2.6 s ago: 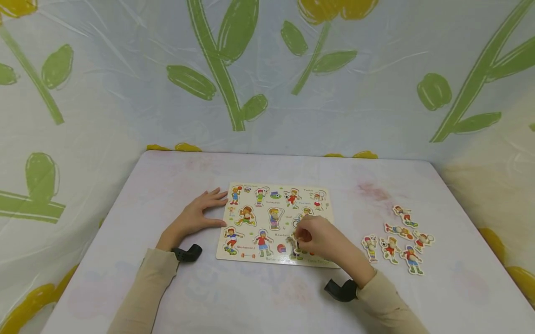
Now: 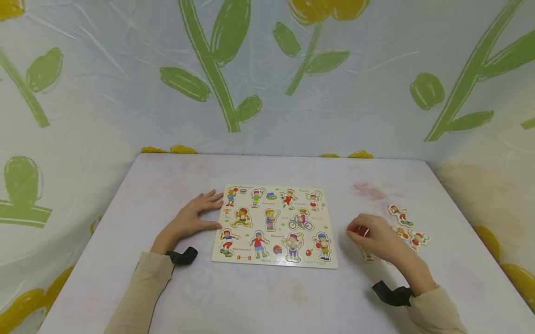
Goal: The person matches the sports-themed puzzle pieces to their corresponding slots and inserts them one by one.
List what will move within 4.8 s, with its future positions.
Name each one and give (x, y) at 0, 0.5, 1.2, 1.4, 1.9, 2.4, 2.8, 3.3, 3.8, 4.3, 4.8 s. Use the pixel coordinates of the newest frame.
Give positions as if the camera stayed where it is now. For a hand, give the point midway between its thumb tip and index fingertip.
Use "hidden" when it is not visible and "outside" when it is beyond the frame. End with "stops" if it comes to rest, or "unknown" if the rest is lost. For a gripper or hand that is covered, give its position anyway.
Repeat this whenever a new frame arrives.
badminton player puzzle piece: (367, 252) (367, 249) (367, 248) (367, 248) (349, 234) (334, 221) (320, 209) (301, 200) (283, 194) (262, 194) (255, 198)
right hand: (355, 235) (372, 249) (372, 251) (372, 250) (355, 237) (341, 223) (329, 212) (310, 202) (289, 195) (269, 194) (262, 200)

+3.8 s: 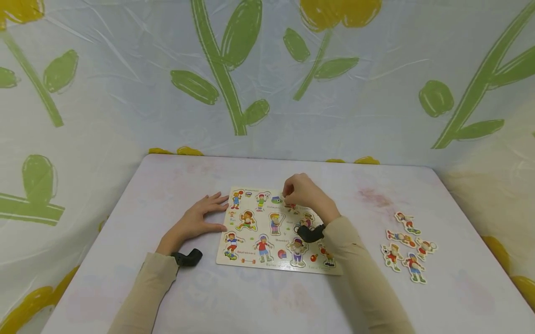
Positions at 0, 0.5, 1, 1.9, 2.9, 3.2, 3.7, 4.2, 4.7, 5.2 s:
badminton player puzzle piece: (288, 198) (268, 197) (261, 201) stops
soccer player puzzle piece: (392, 256) (392, 256) (392, 256) (392, 256) (392, 256) (392, 256) (392, 256) (392, 255) (392, 255) (386, 247)
right hand: (294, 199) (274, 198) (267, 203) (266, 205) (340, 221) (368, 230) (403, 245) (401, 254) (401, 255) (398, 245)

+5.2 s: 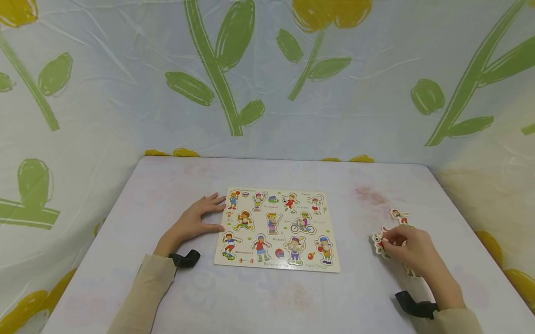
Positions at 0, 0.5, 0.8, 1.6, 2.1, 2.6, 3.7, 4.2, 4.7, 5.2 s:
soccer player puzzle piece: (381, 243) (362, 228) (346, 219) (342, 223) (339, 218) (318, 207) (289, 203) stops
right hand: (393, 242) (371, 225) (357, 217) (352, 222) (351, 219) (331, 206) (300, 202) (302, 199) (323, 191) (359, 184)

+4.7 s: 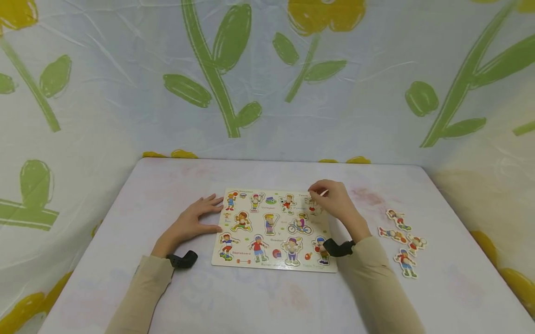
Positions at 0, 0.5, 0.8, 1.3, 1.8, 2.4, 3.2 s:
skateboarder puzzle piece: (399, 220) (399, 220) (399, 220) (399, 220) (398, 219) (397, 213) (360, 199)
right hand: (319, 192) (354, 185) (380, 185) (405, 199) (407, 215) (406, 210) (372, 197)

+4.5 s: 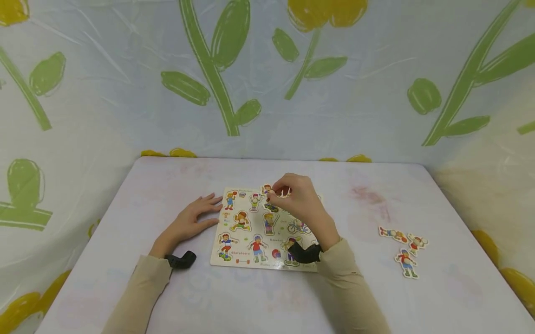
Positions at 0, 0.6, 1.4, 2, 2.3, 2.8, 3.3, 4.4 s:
skateboarder puzzle piece: (270, 198) (231, 229) (225, 246) stops
right hand: (279, 194) (245, 225) (237, 242) (234, 242) (232, 241) (242, 230) (275, 219) (358, 210)

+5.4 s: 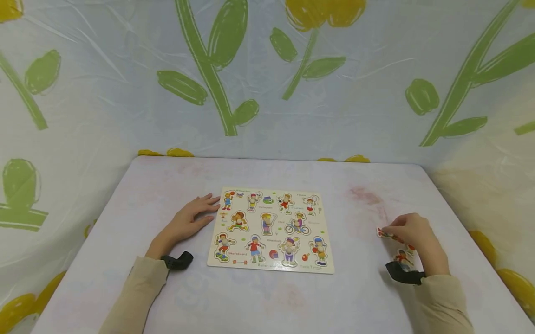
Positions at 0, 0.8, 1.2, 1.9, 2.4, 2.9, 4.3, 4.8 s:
basketball player puzzle piece: (390, 234) (386, 233) (382, 231) (363, 221) (341, 209) (315, 202) (243, 195) (228, 200)
right hand: (397, 232) (394, 232) (389, 230) (370, 222) (348, 211) (325, 199) (251, 193) (236, 196)

